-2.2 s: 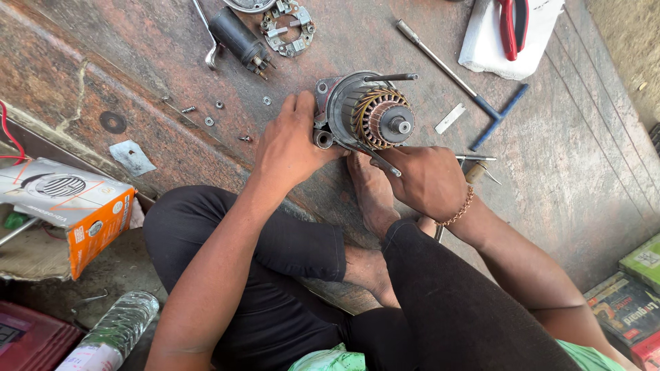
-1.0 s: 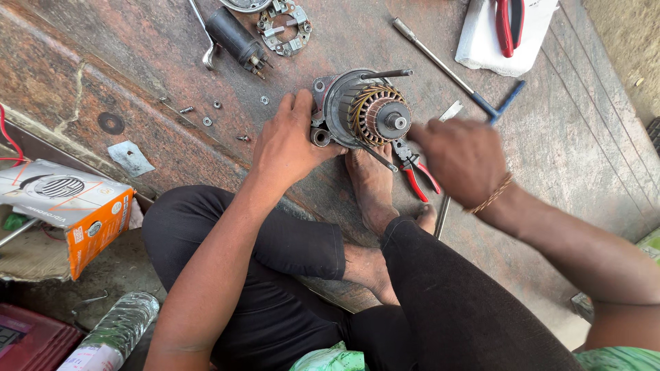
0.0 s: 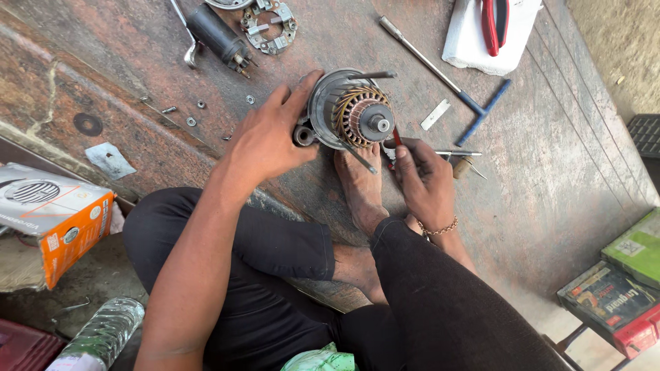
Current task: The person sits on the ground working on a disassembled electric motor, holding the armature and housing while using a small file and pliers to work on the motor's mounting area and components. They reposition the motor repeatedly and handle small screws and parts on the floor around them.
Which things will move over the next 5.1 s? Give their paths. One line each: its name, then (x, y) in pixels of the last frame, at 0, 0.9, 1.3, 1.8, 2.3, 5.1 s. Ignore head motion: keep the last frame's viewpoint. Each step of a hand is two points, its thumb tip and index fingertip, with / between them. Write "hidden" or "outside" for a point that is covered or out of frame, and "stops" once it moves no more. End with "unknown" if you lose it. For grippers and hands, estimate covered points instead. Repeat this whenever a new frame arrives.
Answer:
starter motor armature with housing: (344, 111) (328, 95) (332, 94) (336, 96) (338, 98) hidden
red hacksaw blade: (397, 139) (408, 173) (383, 168) (400, 156) (418, 127) (406, 114)
left hand: (314, 154)/(317, 66) (299, 73)/(274, 28) (311, 67)/(276, 11) (314, 67)/(276, 11) (317, 62)/(277, 4) unknown
right hand: (400, 149)/(394, 147) (415, 157)/(395, 142) (391, 164)/(390, 142) (393, 153)/(390, 145) (385, 128)/(378, 127) (389, 117)/(381, 113)

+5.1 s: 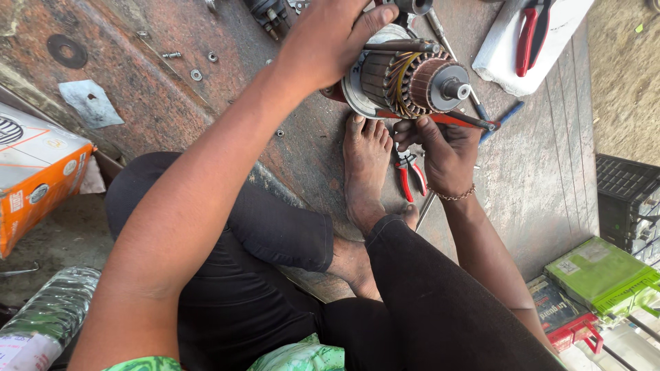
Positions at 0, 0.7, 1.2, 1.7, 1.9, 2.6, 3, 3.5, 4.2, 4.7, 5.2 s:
red hacksaw blade: (438, 118) (463, 124) (478, 127) (484, 117) (470, 131) (450, 124) (448, 153) (384, 168) (383, 165) (471, 156) (465, 150)
right hand: (420, 118)/(412, 111) (451, 125)/(436, 124) (475, 122)/(471, 113) (454, 113)/(456, 105) (437, 118)/(444, 113) (437, 106)/(447, 95) (419, 131)/(436, 127) (376, 141)/(390, 125) (373, 135)/(391, 129) (492, 137)/(445, 134) (472, 133)/(429, 113)

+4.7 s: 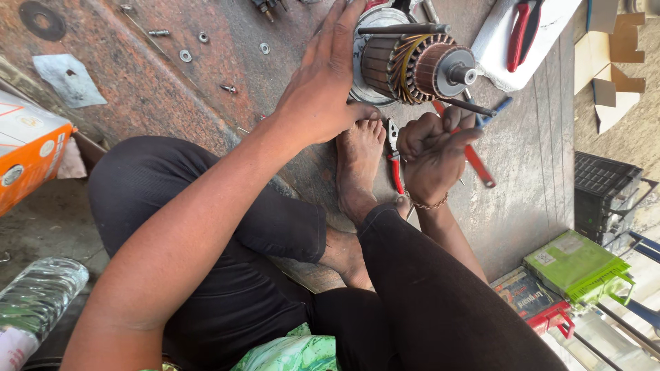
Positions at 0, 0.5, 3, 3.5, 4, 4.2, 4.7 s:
starter motor armature with housing: (404, 62) (404, 64) hidden (406, 48) (389, 64) stops
red hacksaw blade: (465, 147) (460, 142) hidden hidden (457, 154) (464, 165) (419, 152)
right hand: (486, 129)/(440, 125) (468, 124)/(426, 104) unknown

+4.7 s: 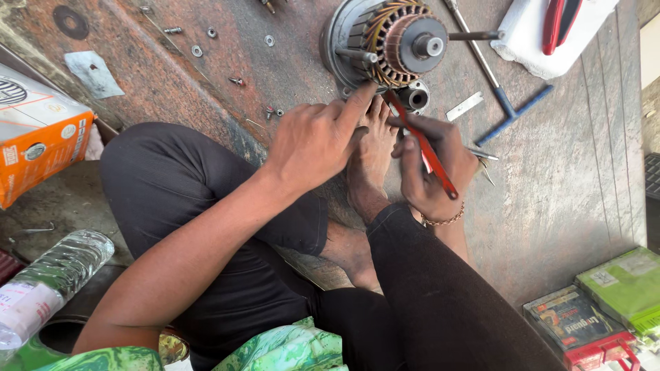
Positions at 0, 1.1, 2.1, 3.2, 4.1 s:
red hacksaw blade: (422, 143) (446, 132) (435, 123) (440, 115) (449, 117)
left hand: (359, 129)/(368, 77) (356, 125)/(366, 80) (368, 122)/(367, 85) (372, 119)/(372, 81) (376, 120)/(376, 84)
right hand: (411, 136)/(416, 121) (426, 112)/(425, 109) (414, 104)/(418, 110) (416, 99)/(415, 97) (432, 101)/(425, 104)

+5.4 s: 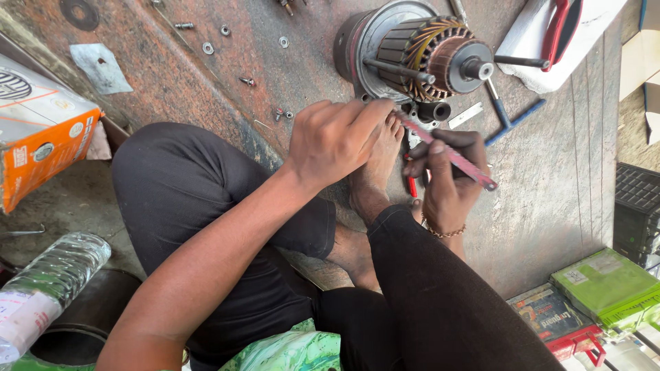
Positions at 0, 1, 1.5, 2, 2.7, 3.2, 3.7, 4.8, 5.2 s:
red hacksaw blade: (445, 150) (391, 130) (406, 136) (410, 145) (394, 118) (393, 119) (395, 120) (386, 104) (378, 83)
left hand: (378, 123)/(387, 101) (383, 128)/(387, 113) (385, 129)/(380, 117) (375, 131)/(375, 115) (374, 133)/(376, 110) (375, 131)/(376, 112) (374, 130)/(375, 114) (373, 127)/(375, 103) (374, 131)/(375, 98)
right hand: (439, 142)/(440, 138) (383, 132)/(389, 123) (392, 132)/(397, 125) (402, 147)/(402, 129) (391, 126)/(387, 100) (390, 127)/(386, 102) (390, 127)/(387, 100) (386, 123)/(384, 94) (391, 122)/(385, 89)

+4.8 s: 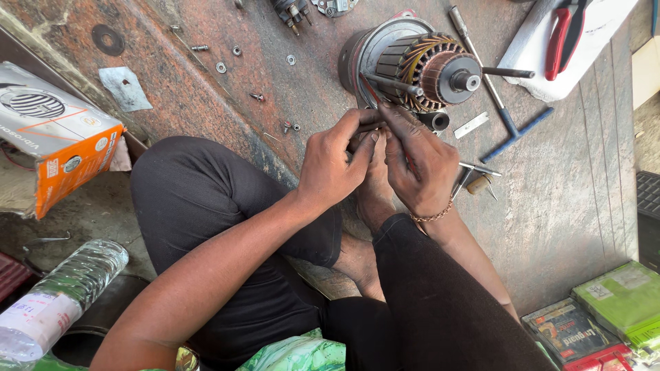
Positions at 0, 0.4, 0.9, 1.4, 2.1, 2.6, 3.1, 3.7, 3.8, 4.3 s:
red hacksaw blade: (388, 115) (378, 96) (401, 125) (399, 130) (378, 101) (402, 131) (403, 133) (383, 107) (383, 108) (406, 132)
left hand: (376, 137)/(377, 114) (376, 141)/(377, 110) (380, 142)/(381, 114) (379, 142)/(380, 114) (370, 125)/(349, 84) (367, 120)/(348, 75) stops
right hand: (389, 133)/(385, 106) (393, 133)/(385, 101) (397, 135)/(392, 105) (394, 136)/(390, 106) (396, 134)/(385, 108) (400, 136)/(394, 111) stops

